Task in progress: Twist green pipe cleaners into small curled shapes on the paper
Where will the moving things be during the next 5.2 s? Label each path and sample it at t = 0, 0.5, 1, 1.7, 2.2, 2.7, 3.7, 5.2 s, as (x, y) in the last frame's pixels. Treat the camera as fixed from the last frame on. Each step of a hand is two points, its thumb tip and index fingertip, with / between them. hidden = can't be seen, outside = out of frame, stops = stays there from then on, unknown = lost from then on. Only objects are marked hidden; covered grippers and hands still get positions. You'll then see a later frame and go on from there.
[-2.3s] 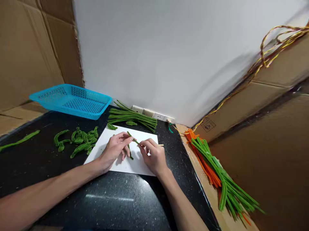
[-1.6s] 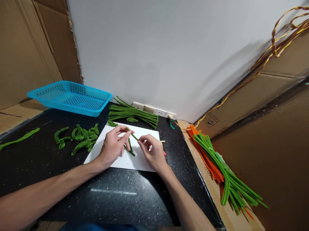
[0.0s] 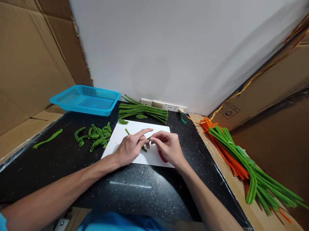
left hand: (147, 140)/(152, 130) (148, 140)/(150, 144) (151, 134)/(152, 139) (154, 138)/(151, 142) (155, 140)/(150, 141) (153, 139)/(149, 137) (144, 141)/(142, 145) (149, 139)/(151, 139)
right hand: (149, 138)/(150, 141) (151, 137)/(151, 140) (152, 135)/(152, 139) (154, 134)/(155, 138) (154, 135)/(154, 139) (154, 134)/(154, 139) (152, 135)/(153, 140) (151, 134)/(152, 141)

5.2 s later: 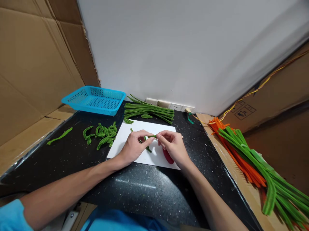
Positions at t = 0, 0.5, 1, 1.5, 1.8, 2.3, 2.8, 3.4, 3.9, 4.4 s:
right hand: (156, 134)/(157, 141) (159, 137)/(157, 134) (158, 138)/(156, 138) (160, 137)/(157, 137) (156, 140)/(155, 142) (156, 136)/(157, 141) (154, 135)/(158, 144) (159, 136)/(157, 139) (157, 136)/(156, 140) (160, 139)/(153, 137)

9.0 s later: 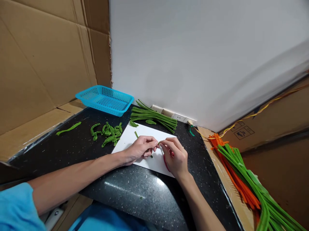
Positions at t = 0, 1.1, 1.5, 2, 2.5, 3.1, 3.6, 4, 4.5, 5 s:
left hand: (162, 141)/(157, 148) (157, 146)/(154, 148) (160, 141)/(156, 144) (157, 145)/(151, 148) (157, 142)/(152, 152) (158, 144)/(151, 153) (160, 147)/(151, 156) (159, 146)/(152, 155) (159, 145)/(156, 150) (161, 146)/(157, 150)
right hand: (164, 144)/(160, 145) (160, 143)/(161, 147) (160, 142)/(161, 146) (158, 144)/(158, 147) stops

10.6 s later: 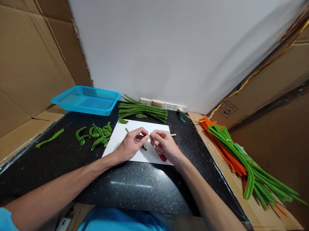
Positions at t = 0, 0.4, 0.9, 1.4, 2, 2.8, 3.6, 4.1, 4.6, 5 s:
short green pipe cleaner: (149, 136) (151, 138) hidden hidden (149, 138) (151, 138) (153, 142) (152, 140) (147, 136) (148, 135)
thin wooden stick: (173, 135) (173, 135) (173, 135) (168, 131) stops
left hand: (151, 137)/(148, 139) (149, 140)/(150, 142) (147, 145)/(152, 147) (147, 145)/(153, 145) (150, 140)/(149, 143) (153, 138)/(149, 143) (154, 143)/(152, 150) (154, 141)/(150, 145) (147, 141)/(144, 142) (145, 140)/(146, 142)
right hand: (150, 133)/(154, 140) (150, 136)/(154, 142) (150, 142)/(158, 145) (150, 140)/(157, 144) (150, 135)/(152, 142) (151, 133)/(153, 141) (150, 133)/(155, 144) (151, 132)/(153, 140) (145, 138)/(147, 142) (146, 138)/(146, 138)

